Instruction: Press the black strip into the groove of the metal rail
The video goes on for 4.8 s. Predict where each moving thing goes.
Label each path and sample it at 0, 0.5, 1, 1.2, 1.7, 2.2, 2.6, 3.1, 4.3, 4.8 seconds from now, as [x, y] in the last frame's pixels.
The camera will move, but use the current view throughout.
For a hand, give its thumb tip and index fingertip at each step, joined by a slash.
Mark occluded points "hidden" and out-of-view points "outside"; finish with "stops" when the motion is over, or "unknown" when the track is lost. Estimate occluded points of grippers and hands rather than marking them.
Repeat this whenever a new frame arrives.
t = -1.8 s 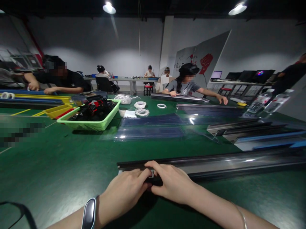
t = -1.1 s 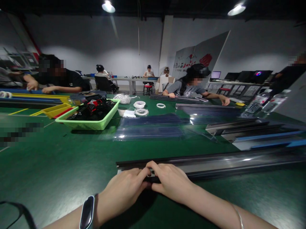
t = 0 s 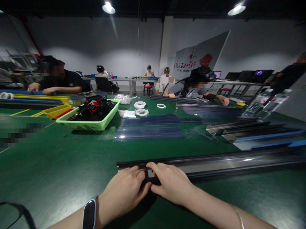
right hand: [153, 186]/[148, 169] [153, 187]/[148, 167] [153, 186]/[154, 174] [153, 186]/[155, 173] [153, 187]/[154, 174] [153, 188]/[155, 178] [153, 187]/[155, 180] [153, 187]/[152, 181] [153, 186]/[153, 178] [153, 187]/[154, 179]

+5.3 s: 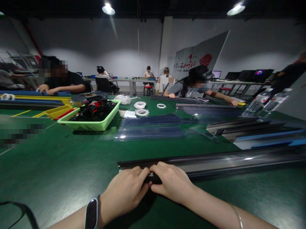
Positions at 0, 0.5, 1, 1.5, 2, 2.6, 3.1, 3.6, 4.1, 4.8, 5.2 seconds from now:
long metal rail with black edge strips: [207, 165] [206, 165] [207, 165] [207, 164] [203, 156] [212, 167] [214, 174] [199, 168] [195, 166] [197, 166] [193, 165]
left hand: [149, 182]/[148, 179] [146, 182]/[147, 182] [146, 182]/[147, 184] [144, 180]/[145, 180] [138, 168]/[137, 170] [138, 177]/[135, 177] [151, 182]/[142, 177] [150, 179]/[143, 178] [151, 178]/[143, 178] [149, 177]/[139, 176] [149, 176]/[141, 173]
right hand: [154, 184]/[153, 175] [154, 185]/[155, 179] [153, 184]/[155, 180] [150, 184]/[154, 179] [142, 172]/[148, 168] [145, 184]/[155, 173] [151, 187]/[161, 177] [153, 182]/[160, 176] [152, 182]/[162, 174] [154, 181]/[158, 175] [154, 180]/[152, 176]

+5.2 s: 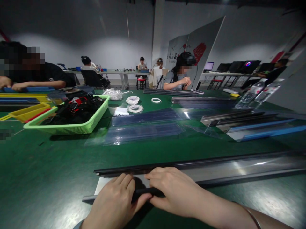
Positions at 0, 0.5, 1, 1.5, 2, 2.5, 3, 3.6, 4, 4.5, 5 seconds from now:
long metal rail with black edge strips: [198, 174] [195, 174] [195, 174] [196, 174] [196, 174] [198, 174] [200, 175] [200, 180] [202, 184] [200, 183] [203, 183]
left hand: [145, 193]/[136, 187] [145, 191]/[138, 184] [144, 193]/[140, 185] [144, 193]/[138, 188] [143, 193]/[136, 190] [143, 193]/[137, 189] [143, 193]/[137, 189] [146, 198]/[132, 194] [146, 200]/[133, 192] stops
right hand: [152, 199]/[150, 192] [150, 204]/[143, 185] [150, 203]/[149, 189] [151, 200]/[153, 186] [151, 198]/[154, 187] [152, 200]/[155, 189] [152, 199]/[155, 190] [151, 201]/[154, 189] stops

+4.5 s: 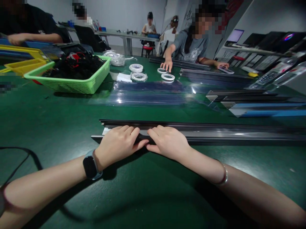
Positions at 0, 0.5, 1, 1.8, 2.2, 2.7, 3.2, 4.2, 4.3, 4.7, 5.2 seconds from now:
long metal rail with black edge strips: [194, 134] [197, 133] [202, 134] [200, 132] [201, 133] [201, 133] [200, 132] [194, 130] [194, 130] [196, 131] [203, 133]
left hand: [145, 141]/[135, 137] [145, 141]/[135, 136] [146, 141]/[136, 136] [145, 140]/[139, 134] [144, 141]/[141, 135] [144, 141]/[145, 133] [141, 141]/[144, 134] [140, 142]/[144, 135] [141, 142]/[144, 135] [140, 142]/[143, 136] [143, 142]/[141, 138]
right hand: [147, 144]/[151, 137] [146, 144]/[151, 136] [147, 144]/[150, 136] [149, 144]/[150, 135] [148, 145]/[149, 133] [146, 152]/[149, 134] [146, 151]/[150, 135] stops

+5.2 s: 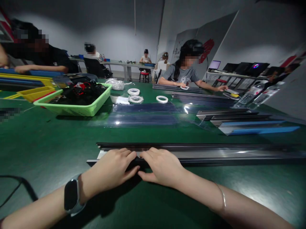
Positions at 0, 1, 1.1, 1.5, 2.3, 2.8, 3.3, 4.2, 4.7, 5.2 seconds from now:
long metal rail with black edge strips: [191, 155] [205, 164] [203, 164] [201, 163] [198, 163] [197, 160] [199, 160] stops
left hand: [136, 166]/[135, 161] [130, 170]/[129, 164] [130, 170]/[128, 164] [129, 170]/[128, 165] [131, 177]/[130, 174] [132, 174]/[134, 172] [134, 174]/[136, 170] [133, 173]/[137, 170] [133, 174]/[137, 169] [134, 175]/[139, 166]
right hand: [139, 173]/[142, 158] [130, 177]/[136, 166] [128, 177]/[134, 166] [134, 174]/[139, 166] [139, 177]/[139, 167] [139, 174]/[143, 167] [139, 174]/[144, 167] [139, 174]/[143, 167] [137, 175]/[141, 161] [142, 169]/[142, 166]

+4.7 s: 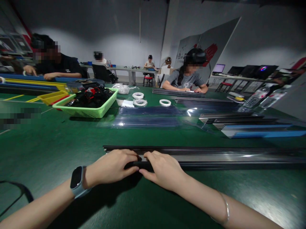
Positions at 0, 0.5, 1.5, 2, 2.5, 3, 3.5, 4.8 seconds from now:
right hand: [142, 170]/[145, 158] [147, 164]/[146, 163] [144, 163]/[146, 162] [145, 159]/[148, 164] [145, 159]/[149, 164] [144, 159]/[147, 162] [143, 162]/[145, 161] [146, 158]/[146, 161]

